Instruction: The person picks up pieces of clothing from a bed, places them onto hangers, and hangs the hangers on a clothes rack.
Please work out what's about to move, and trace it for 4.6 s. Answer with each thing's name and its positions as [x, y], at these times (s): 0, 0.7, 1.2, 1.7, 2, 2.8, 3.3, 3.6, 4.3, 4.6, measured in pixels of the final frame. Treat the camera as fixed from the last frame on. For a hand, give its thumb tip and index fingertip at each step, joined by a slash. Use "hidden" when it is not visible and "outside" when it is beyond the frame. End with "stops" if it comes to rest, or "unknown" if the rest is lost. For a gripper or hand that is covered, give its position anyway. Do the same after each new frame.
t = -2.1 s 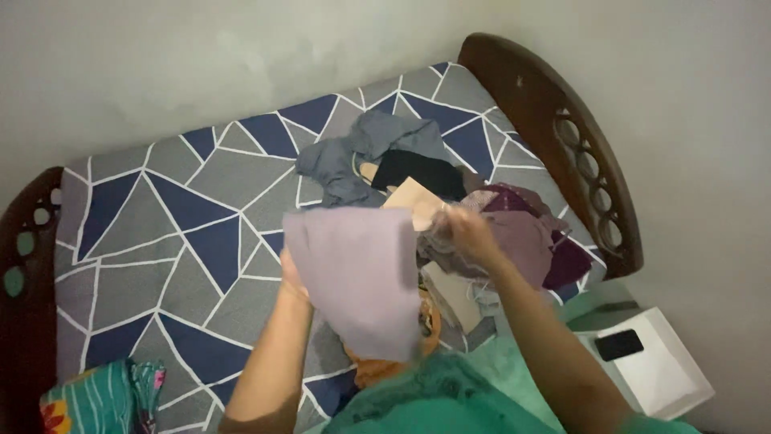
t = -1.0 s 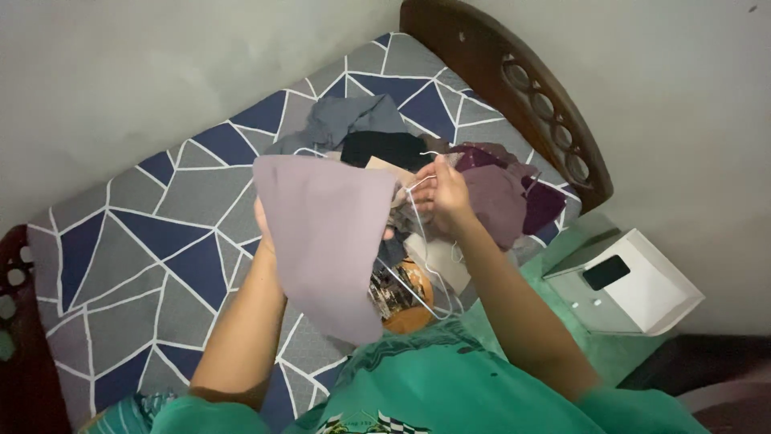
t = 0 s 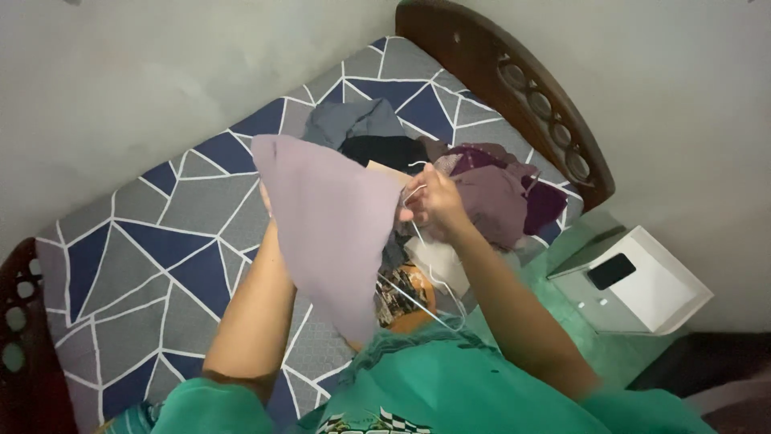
light lilac cloth: [330, 224] [349, 241] [366, 244] [364, 252] [378, 249] [378, 248] [389, 261] [370, 269] [361, 261] [392, 229]
white wire hanger: [412, 235] [434, 213] [429, 207] [432, 212] [447, 212] [450, 214] [450, 229] [427, 231] [377, 209] [392, 202]
left hand: [298, 139]/[342, 151] [306, 159]/[345, 185] [352, 206]/[354, 208] [359, 208]/[345, 214] [367, 234]/[355, 225] [364, 220]/[341, 207] [379, 221]/[368, 187] [411, 224]/[418, 208] [364, 218]/[365, 211] [381, 210]/[381, 203]
right hand: [429, 165]/[413, 185] [489, 136]/[462, 158] [493, 144]/[468, 163] [498, 156]/[473, 173] [515, 150]/[490, 165] [518, 152]/[494, 170] [491, 169]/[471, 184] [440, 181]/[428, 187] [460, 200]/[462, 195] [448, 236]/[446, 226]

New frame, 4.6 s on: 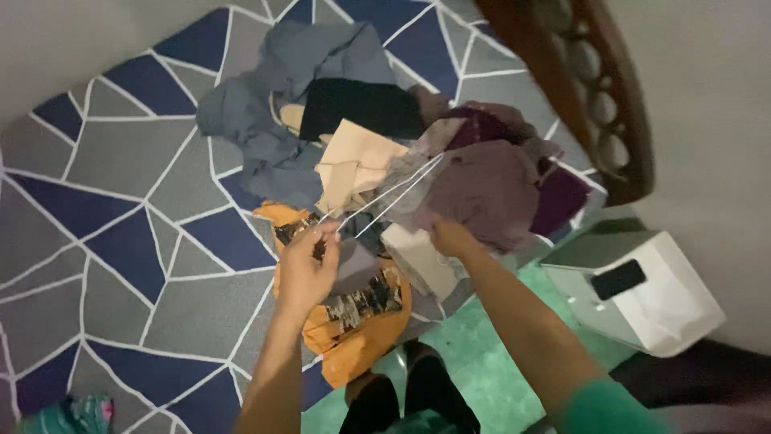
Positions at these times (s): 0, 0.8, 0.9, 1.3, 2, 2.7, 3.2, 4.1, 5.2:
light lilac cloth: [349, 268] [324, 276] [311, 281] [252, 364] outside outside outside outside outside
white wire hanger: [352, 224] [318, 226] [309, 224] [269, 247] [185, 322] [293, 355] [314, 387] outside outside
mauve cloth: [484, 193] [493, 189] [497, 190] [482, 287] outside outside outside [405, 355] [423, 308]
left hand: [333, 237]/[335, 224] [304, 242]/[299, 225] [291, 244]/[288, 228] [237, 268]/[238, 232] [144, 340]/[153, 287] [307, 413]/[304, 344] [334, 425]/[328, 372] outside outside
right hand: [432, 234]/[430, 218] [439, 227]/[443, 213] [454, 220]/[461, 203] [612, 250]/[641, 224] [486, 397]/[487, 315] [365, 414]/[362, 313] [436, 374]/[407, 302] [470, 289]/[437, 231] [471, 148]/[489, 64]

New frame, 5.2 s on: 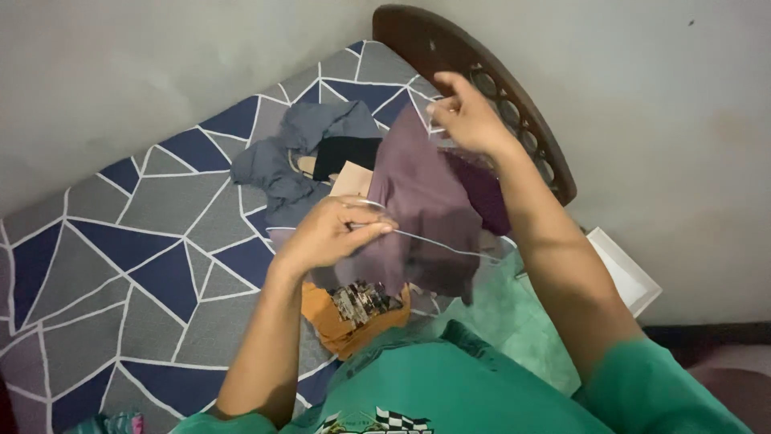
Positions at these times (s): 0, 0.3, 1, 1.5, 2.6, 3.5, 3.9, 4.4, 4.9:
light lilac cloth: [282, 240] [293, 265] [291, 280] [344, 231] [304, 240] [271, 272] [300, 275] [317, 261] [314, 252]
white wire hanger: [388, 230] [349, 220] [312, 211] [329, 196] [281, 201] [264, 198] [299, 196] [343, 202] [375, 203]
mauve cloth: [419, 211] [379, 265] [352, 235] [370, 184] [326, 185] [316, 222] [336, 222] [359, 234] [384, 239]
grey ribbed cloth: hidden [430, 201] [430, 201] [430, 201] [406, 186] [367, 240] [379, 229] [401, 223] [428, 228]
left hand: [387, 233]/[392, 224] [352, 218]/[354, 211] [309, 209]/[310, 206] [332, 194]/[328, 189] [277, 206]/[271, 200] [255, 206]/[252, 199] [296, 200]/[292, 191] [347, 199]/[349, 189] [392, 197]/[396, 186]
right hand: [430, 111]/[433, 81] [442, 148]/[440, 123] [448, 202]/[448, 193] [426, 241]/[422, 233] [414, 178]/[413, 171] [338, 174]/[336, 105] [364, 169]/[372, 158] [408, 192]/[413, 184] [445, 176]/[451, 164]

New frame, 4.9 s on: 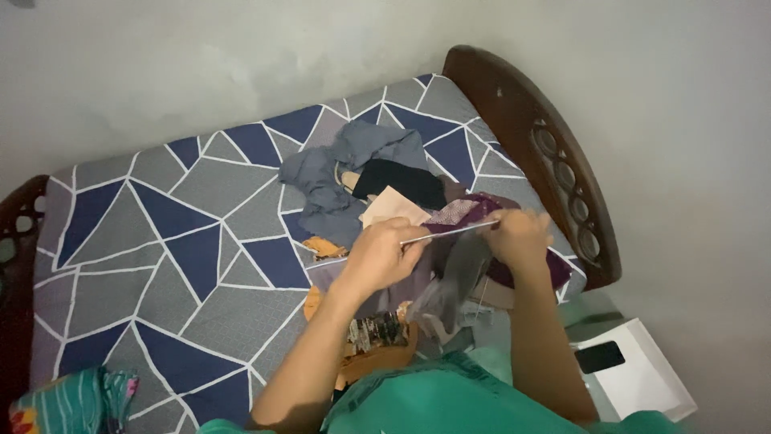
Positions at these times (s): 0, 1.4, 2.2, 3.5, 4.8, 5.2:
light lilac cloth: [331, 280] [339, 279] [319, 298] [304, 279] [564, 365] outside
white wire hanger: [404, 242] [396, 225] [378, 251] [391, 251] outside outside
mauve cloth: [404, 285] [394, 266] [371, 285] [370, 294] [528, 422] outside
grey ribbed cloth: [452, 277] [449, 274] [463, 217] [437, 299] outside outside
left hand: [422, 244]/[428, 235] [396, 229]/[398, 221] [374, 255]/[373, 248] [390, 248]/[392, 245] [535, 363]/[551, 347] outside
right hand: [481, 231]/[491, 221] [485, 234]/[471, 220] [522, 130]/[503, 126] [443, 261]/[425, 256] outside outside

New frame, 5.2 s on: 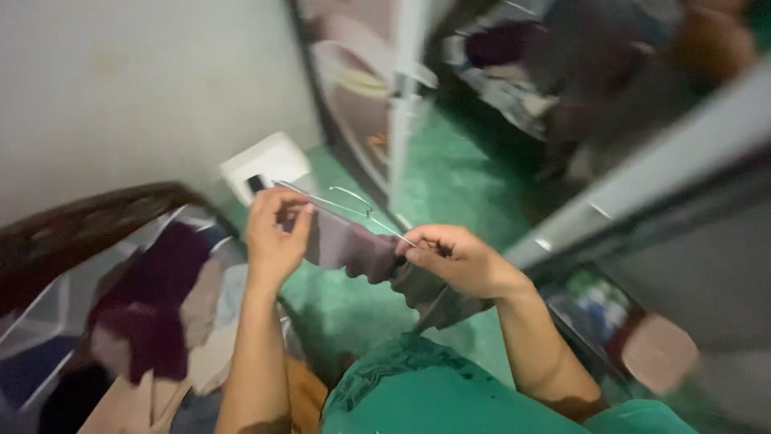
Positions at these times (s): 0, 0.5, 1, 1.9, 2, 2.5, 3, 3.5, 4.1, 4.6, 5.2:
light lilac cloth: [328, 241] outside outside outside outside outside outside outside outside hidden hidden
white wire hanger: [365, 227] [672, 319] outside outside outside outside outside [764, 221] hidden hidden hidden
mauve cloth: [373, 257] outside outside outside outside outside outside outside outside hidden hidden
grey ribbed cloth: [436, 301] outside outside outside outside outside outside outside outside hidden hidden
left hand: [308, 207]/[300, 200] [573, 239]/[572, 235] [738, 256]/[760, 189] [735, 221]/[758, 159] [733, 221]/[758, 161] [732, 218]/[759, 161] [725, 220]/[758, 161] [706, 228]/[756, 160] [516, 262]/[526, 231] [270, 295]/[259, 266] [144, 387]/[135, 379]
right hand: [412, 253]/[403, 256] [742, 379]/[717, 368] outside outside outside outside outside outside [621, 271]/[602, 253] [328, 286]/[312, 283] [147, 355]/[135, 360]

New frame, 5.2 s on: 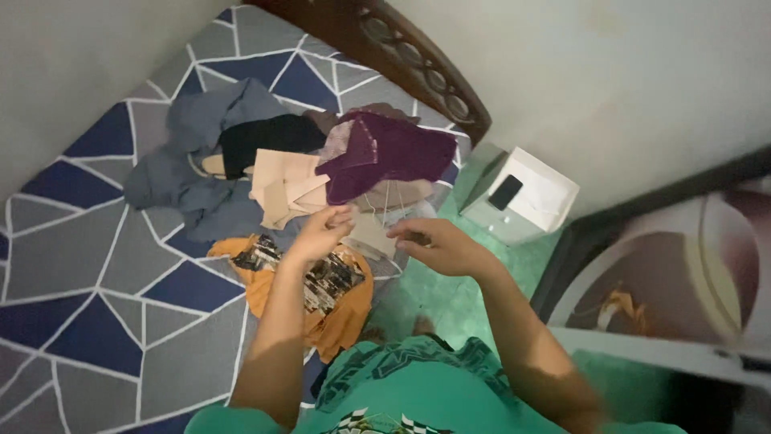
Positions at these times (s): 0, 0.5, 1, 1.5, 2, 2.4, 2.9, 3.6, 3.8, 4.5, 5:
dark purple garment: [383, 154] [383, 154] [383, 154] [383, 156] [386, 117] [403, 76] [401, 89] [394, 106] [397, 112] [383, 144] [379, 150]
pale blue wire hanger: [383, 211] [383, 211] [383, 211] [380, 209] [373, 189] [347, 175] [261, 110] [240, 39] [216, 55] [255, 14] [140, 90]
white wire hanger: [398, 211] [398, 211] [398, 211] [398, 211] [396, 186] [383, 164] [361, 144] [314, 100] [328, 81] [311, 95] hidden
left hand: [353, 225]/[352, 210] [370, 208]/[365, 201] [409, 187]/[394, 184] [397, 204]/[382, 195] [373, 193]/[363, 193] [348, 193]/[346, 193] [281, 156]/[280, 148] [262, 155]/[267, 144] [265, 161]/[274, 149] [287, 144]/[295, 132] [244, 164]/[245, 155]
right hand: [402, 247]/[392, 234] [411, 155]/[404, 154] [406, 164]/[401, 160] [380, 168]/[382, 169] [379, 114]/[393, 112] outside outside [389, 6]/outside [394, 12]/outside [348, 64]/[343, 76] [316, 72]/[307, 55]

